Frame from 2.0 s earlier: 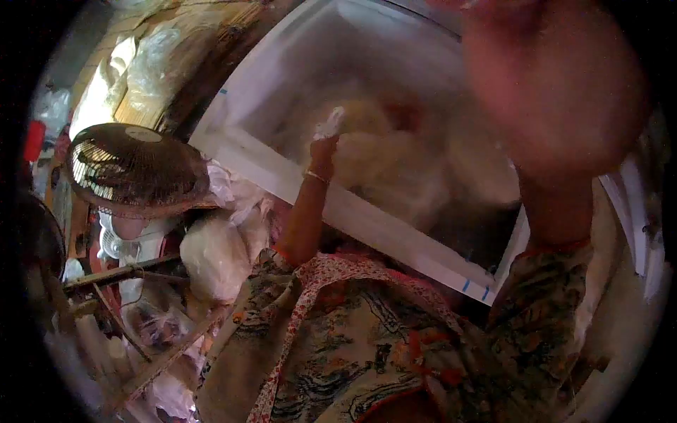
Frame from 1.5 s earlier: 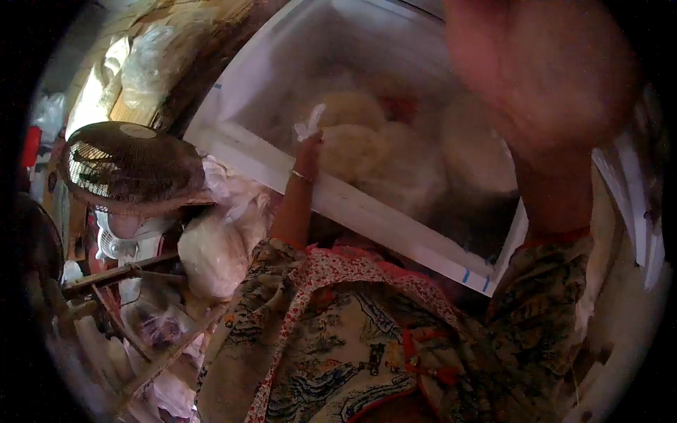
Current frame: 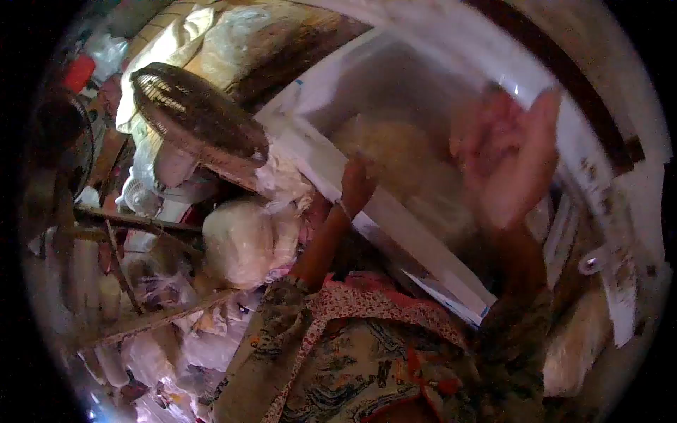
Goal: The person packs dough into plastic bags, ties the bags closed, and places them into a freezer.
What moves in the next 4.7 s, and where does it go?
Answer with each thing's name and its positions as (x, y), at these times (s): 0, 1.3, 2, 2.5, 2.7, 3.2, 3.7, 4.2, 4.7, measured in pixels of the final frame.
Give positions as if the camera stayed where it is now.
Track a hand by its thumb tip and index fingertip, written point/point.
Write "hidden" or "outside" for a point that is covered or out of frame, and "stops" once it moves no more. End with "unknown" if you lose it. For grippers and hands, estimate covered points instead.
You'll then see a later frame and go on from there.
white chest freezer lid: (518, 69) (314, 224) (314, 224) (314, 224) (314, 224) hidden hidden hidden hidden
left hand: (373, 176)/(372, 164) (304, 380)/(305, 381) (314, 383)/(315, 383) (307, 400)/(310, 402) (310, 404)/(312, 406) (301, 409)/(306, 406) (286, 409)/(294, 407) outside outside
right hand: (547, 97)/(489, 123) (262, 310)/(268, 313) (268, 340)/(271, 340) (256, 371)/(258, 371) (245, 381)/(247, 382) (225, 385)/(229, 386) (212, 392)/(214, 393) (207, 394)/(209, 393) (189, 378)/(191, 378)

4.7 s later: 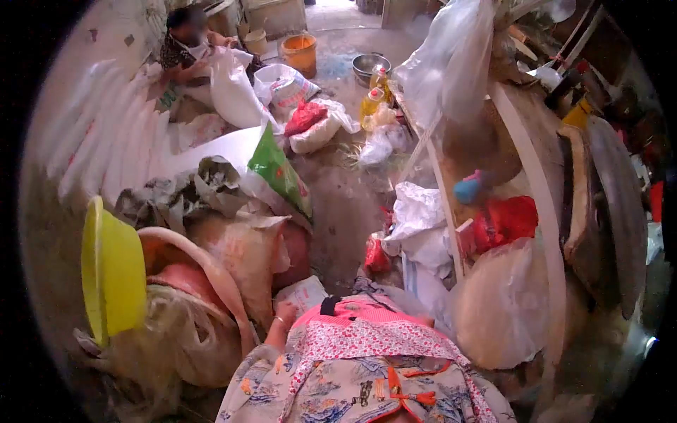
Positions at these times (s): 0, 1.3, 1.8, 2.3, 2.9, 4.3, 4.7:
left hand: (299, 305)/(299, 308) (280, 177)/(276, 180) (277, 164)/(273, 167) (290, 150)/(287, 156) (274, 104)/(272, 106) stops
right hand: (419, 307)/(418, 311) (369, 173)/(370, 176) (379, 189)/(377, 192) (371, 120)/(371, 121) (362, 96)/(362, 96) (464, 109)/(466, 109) (455, 98)/(456, 98)

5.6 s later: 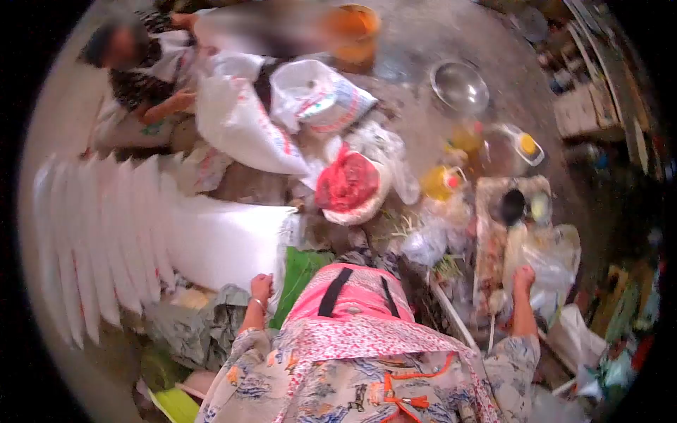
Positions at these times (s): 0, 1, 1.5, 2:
crumpled translucent plastic bag: (545, 270) (529, 256) hidden hidden
left hand: (272, 276)/(271, 283) (289, 252)/(286, 259) (336, 154)/(335, 162) (368, 115)/(367, 121)
right hand: (519, 271)/(518, 271) (442, 256)/(442, 255) (522, 187)/(522, 190) (491, 67)/(495, 70)

